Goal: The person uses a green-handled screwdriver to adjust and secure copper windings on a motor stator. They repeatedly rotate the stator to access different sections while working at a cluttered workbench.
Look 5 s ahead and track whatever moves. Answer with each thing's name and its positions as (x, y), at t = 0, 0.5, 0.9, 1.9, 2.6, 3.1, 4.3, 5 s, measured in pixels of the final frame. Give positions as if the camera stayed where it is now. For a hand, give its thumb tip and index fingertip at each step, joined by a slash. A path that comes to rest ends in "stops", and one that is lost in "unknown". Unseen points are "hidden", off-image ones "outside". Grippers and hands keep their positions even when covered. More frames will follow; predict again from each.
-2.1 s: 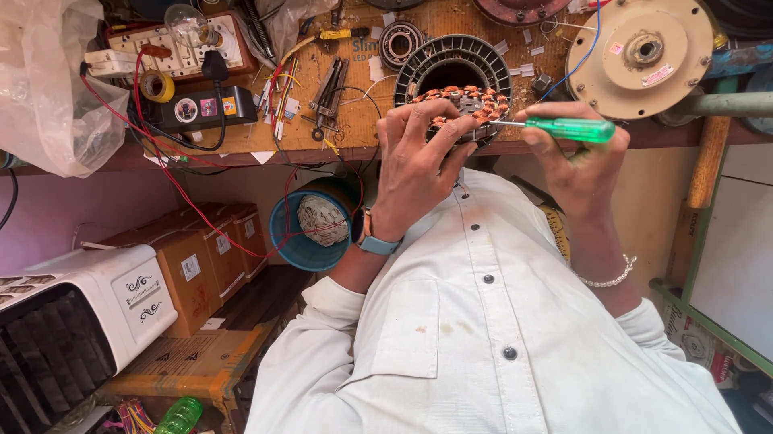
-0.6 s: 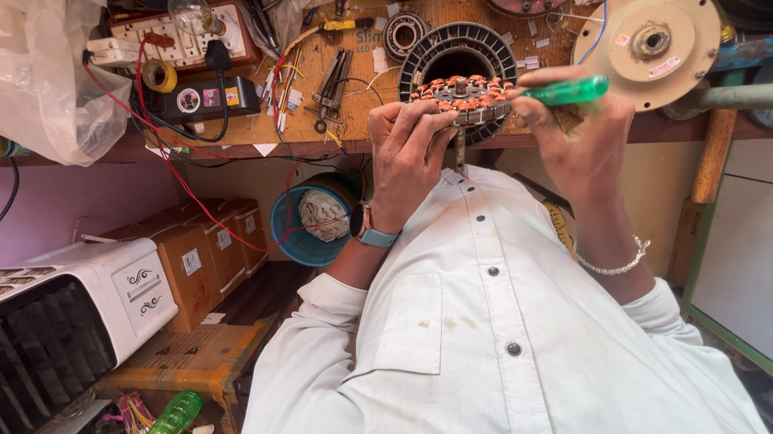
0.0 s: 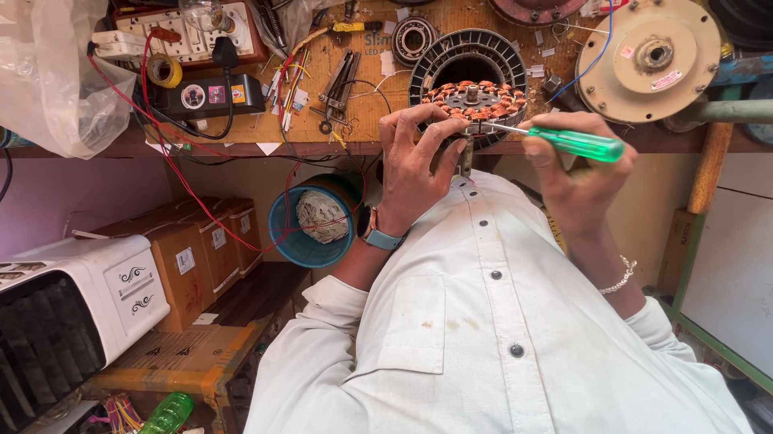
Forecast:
green-handled screwdriver: (558, 137) (523, 140) (546, 130) (623, 131) (686, 68) (642, 45) (616, 144) (599, 164)
motor stator with copper windings: (473, 105) (471, 109) (470, 113) (466, 118) (455, 122) (440, 121) (506, 88) (505, 80)
left hand: (462, 142)/(463, 123) (456, 142)/(453, 126) (461, 142)/(453, 129) (447, 79)/(440, 69) (449, 168)/(434, 148) (445, 148)/(433, 144) (486, 109)/(480, 90) (515, 125)/(471, 81)
right hand: (527, 139)/(542, 121) (491, 140)/(512, 128) (520, 123)/(520, 114) (611, 130)/(606, 123) (713, 79)/(684, 72) (649, 46)/(627, 51) (595, 142)/(613, 128) (569, 160)/(603, 155)

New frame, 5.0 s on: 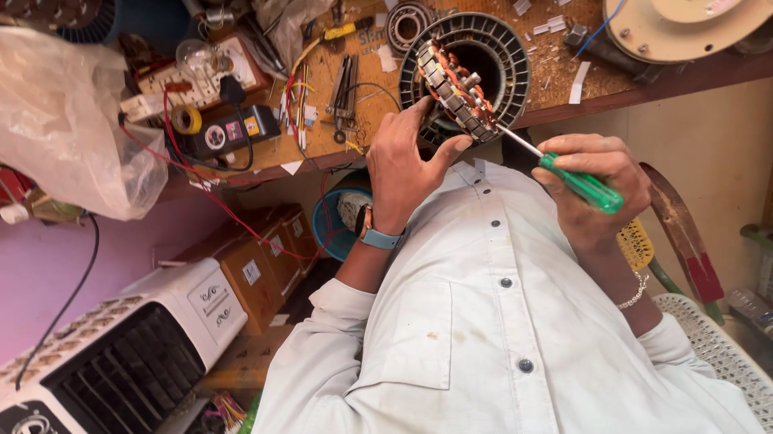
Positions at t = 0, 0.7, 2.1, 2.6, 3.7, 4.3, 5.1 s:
green-handled screwdriver: (563, 170) (528, 173) (534, 161) (542, 132) (594, 127) (535, 159) (521, 82)
left hand: (471, 140)/(425, 98) (475, 138)/(423, 105) (478, 136)/(423, 111) (488, 132)/(428, 112) (485, 146)/(424, 107) (490, 145)/(425, 118) (493, 143)/(431, 114)
right hand: (531, 169)/(566, 159) (499, 171)/(532, 161) (502, 152)/(531, 146) (507, 132)/(539, 117) (575, 122)/(596, 113) (503, 153)/(529, 142) (486, 102)/(509, 86)

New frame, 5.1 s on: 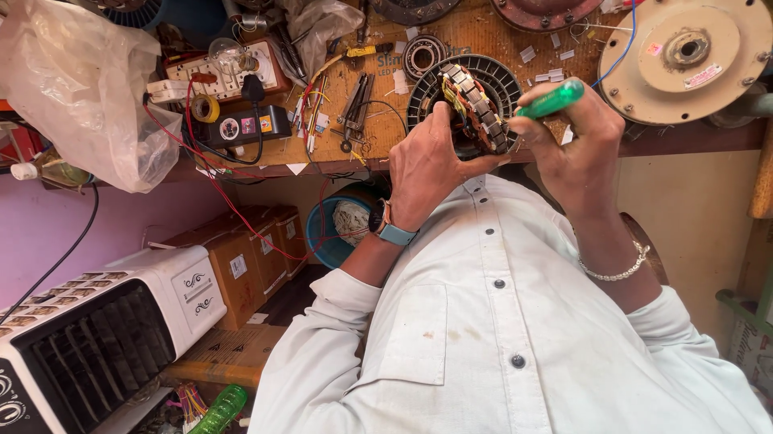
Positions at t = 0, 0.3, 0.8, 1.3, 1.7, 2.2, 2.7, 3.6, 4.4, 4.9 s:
green-handled screwdriver: (541, 105) (561, 162) (572, 166) (556, 174) (549, 172) (558, 145) (579, 166) (547, 164) (565, 153) (541, 161)
right hand: (508, 118)/(529, 107) (527, 155)/(547, 141) (547, 164)/(561, 149) (530, 172)/(544, 159) (523, 170)/(537, 154) (524, 146)/(544, 131) (548, 167)/(568, 150) (515, 159)/(531, 140) (536, 158)/(547, 139) (508, 160)/(525, 140)

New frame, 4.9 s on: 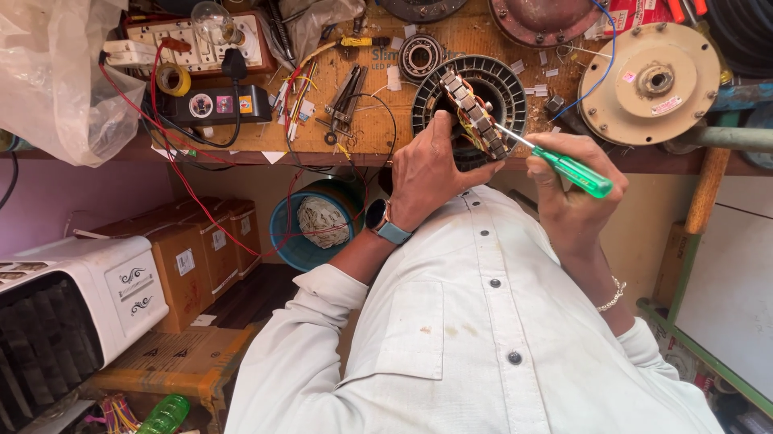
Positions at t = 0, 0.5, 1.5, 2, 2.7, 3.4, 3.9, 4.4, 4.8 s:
green-handled screwdriver: (556, 160) (549, 148) (582, 150) (567, 154) (573, 169) (564, 166) (557, 166) (544, 181) (531, 187)
motor stator with copper windings: (475, 116) (473, 115) (474, 112) (470, 121) (484, 108) stops
left hand: (500, 167)/(452, 126) (500, 166)/(451, 127) (503, 156)/(456, 124) (498, 167)/(456, 135) (514, 157)/(462, 125) (522, 148)/(469, 114) (522, 152)/(466, 114) (523, 155)/(465, 117) (519, 152)/(464, 108)
right hand: (525, 157)/(540, 140) (520, 146)/(531, 128) (552, 151)/(564, 129) (540, 150)/(553, 132) (543, 163)/(556, 148) (537, 161)/(549, 145) (532, 157)/(543, 142) (524, 172)/(540, 158) (510, 182)/(530, 169)

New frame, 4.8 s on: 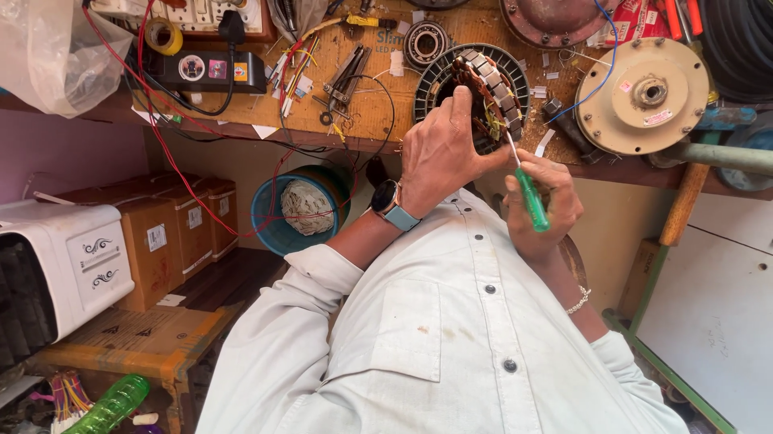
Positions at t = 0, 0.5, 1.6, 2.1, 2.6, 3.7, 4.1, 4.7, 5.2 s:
green-handled screwdriver: (527, 184) (554, 183) (540, 184) (521, 193) (515, 201) (516, 201) (523, 197) (528, 200) (548, 199)
left hand: (517, 149)/(467, 98) (513, 152)/(461, 99) (518, 161)/(475, 113) (511, 156)/(468, 118) (509, 158)/(470, 116) (509, 159)/(467, 118) (509, 155)/(470, 119) (510, 155)/(469, 118) (514, 157)/(467, 114)
right hand: (507, 177)/(527, 166) (536, 180)/(550, 164) (519, 172)/(534, 161) (504, 178)/(514, 170) (507, 190)/(513, 178) (500, 190)/(514, 181) (506, 183)/(519, 176) (509, 188)/(522, 184) (531, 192)/(545, 179)

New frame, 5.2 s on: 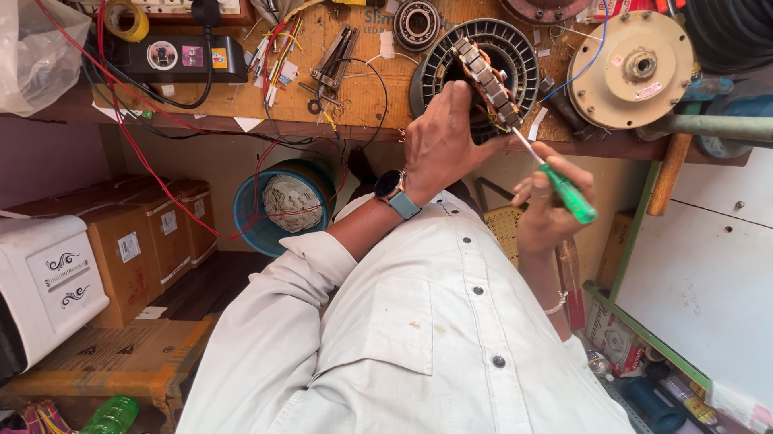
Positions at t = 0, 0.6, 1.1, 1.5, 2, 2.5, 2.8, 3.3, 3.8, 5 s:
green-handled screwdriver: (554, 178) (595, 172) (593, 159) (581, 164) (576, 164) (573, 166) (570, 159) (545, 171) (567, 165) (582, 160)
motor stator with copper windings: (488, 83) (482, 73) (474, 100) (491, 87) (515, 78) (514, 82) (518, 84) (529, 78) stops
left hand: (516, 138)/(467, 96) (510, 121)/(465, 81) (481, 142)/(431, 99) (529, 142)/(507, 73) (541, 124)/(533, 50) (549, 140)/(537, 58) (554, 140)/(540, 53) (556, 121)/(555, 49) (566, 129)/(566, 51) (551, 126)/(561, 59)
right hand: (538, 173)/(550, 159) (574, 167)/(589, 150) (572, 154)/(585, 138) (560, 159)/(571, 143) (555, 155)/(569, 145) (552, 160)/(565, 150) (548, 150)/(564, 139) (527, 154)/(544, 144) (548, 150)/(561, 138) (564, 148)/(577, 141)

